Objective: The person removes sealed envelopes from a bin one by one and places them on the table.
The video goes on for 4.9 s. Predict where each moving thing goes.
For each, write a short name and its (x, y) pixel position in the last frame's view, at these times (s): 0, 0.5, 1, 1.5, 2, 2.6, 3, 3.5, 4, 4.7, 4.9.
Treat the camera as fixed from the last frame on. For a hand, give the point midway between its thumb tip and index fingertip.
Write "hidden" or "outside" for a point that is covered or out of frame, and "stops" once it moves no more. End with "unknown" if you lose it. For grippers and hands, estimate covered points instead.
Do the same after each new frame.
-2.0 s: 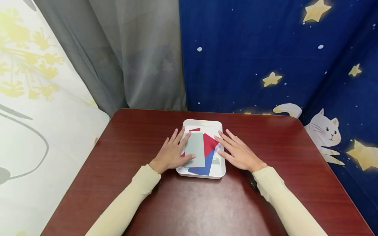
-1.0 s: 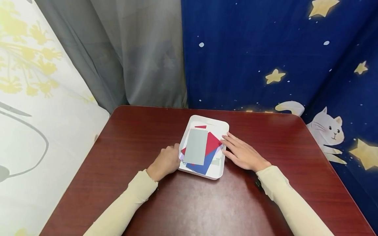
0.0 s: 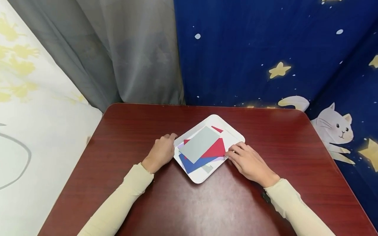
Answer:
white plastic tray: (207, 148) (211, 151) (212, 157) stops
light gray envelope: (199, 144) (205, 146) (208, 151) (207, 153) (207, 153) (207, 154) (207, 155) (207, 154) (215, 143) (242, 126) (248, 125)
red envelope: (215, 149) (214, 157) (214, 168) (211, 180) stops
left hand: (170, 141) (173, 139) (175, 141) (175, 141) (175, 142) (173, 146) stops
right hand: (224, 159) (219, 171) (215, 183) (219, 160) (216, 151) (207, 157) (206, 160) (206, 158) (215, 147) (241, 132) (246, 130)

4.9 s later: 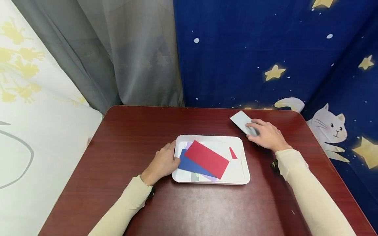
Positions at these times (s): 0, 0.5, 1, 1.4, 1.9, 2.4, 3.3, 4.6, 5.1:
light gray envelope: (246, 125) (251, 126) (254, 127) (254, 125) (250, 115) stops
red envelope: (207, 159) (207, 159) (207, 159) (207, 159) (207, 159) (207, 159) (205, 157) (208, 152) (218, 143)
right hand: (244, 130) (248, 128) (249, 130) (249, 130) (238, 132) (217, 144) (204, 164) (207, 159) (217, 152)

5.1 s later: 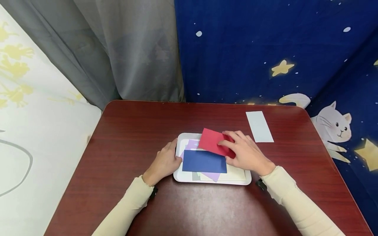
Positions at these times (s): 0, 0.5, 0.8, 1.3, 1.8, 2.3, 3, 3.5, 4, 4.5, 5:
red envelope: (220, 144) (232, 135) (240, 129) (257, 122) (271, 121) (277, 124) (277, 124) (275, 127) stops
right hand: (219, 152) (231, 143) (240, 137) (256, 129) (268, 127) (272, 127) (270, 126) (250, 127) (227, 135) (210, 148) (203, 167)

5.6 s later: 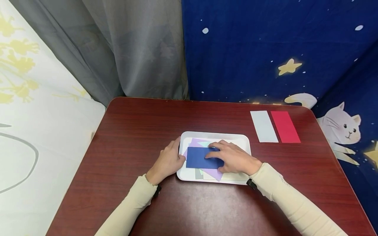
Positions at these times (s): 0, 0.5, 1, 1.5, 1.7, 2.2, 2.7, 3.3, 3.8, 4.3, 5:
blue envelope: (208, 158) (209, 154) (217, 143) (232, 131) (239, 127) (261, 122) (288, 122) (305, 129) (306, 129) (306, 129) (307, 131)
right hand: (208, 164) (210, 160) (218, 150) (233, 139) (240, 134) (261, 129) (286, 128) (301, 133) (302, 135) (300, 135) (269, 128)

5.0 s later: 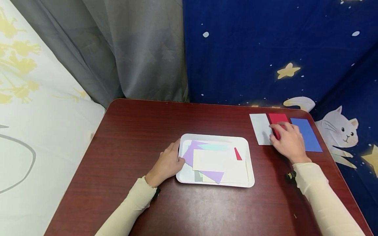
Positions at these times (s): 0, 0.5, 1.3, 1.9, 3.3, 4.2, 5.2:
cream envelope: (215, 161) (215, 161) (215, 161) (213, 160) (227, 144) (266, 151) (269, 167)
right hand: (269, 131) (241, 136) (215, 163) (214, 168) (229, 153) (264, 157) (262, 172)

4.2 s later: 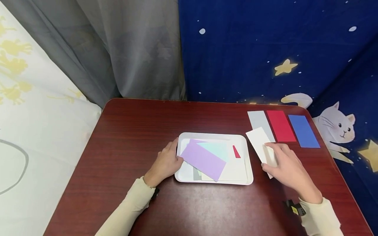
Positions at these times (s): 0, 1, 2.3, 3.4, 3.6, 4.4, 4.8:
cream envelope: (263, 149) (267, 165) (270, 168) stops
right hand: (262, 155) (260, 169) (237, 150) (203, 166) (201, 169) (201, 169) (204, 167)

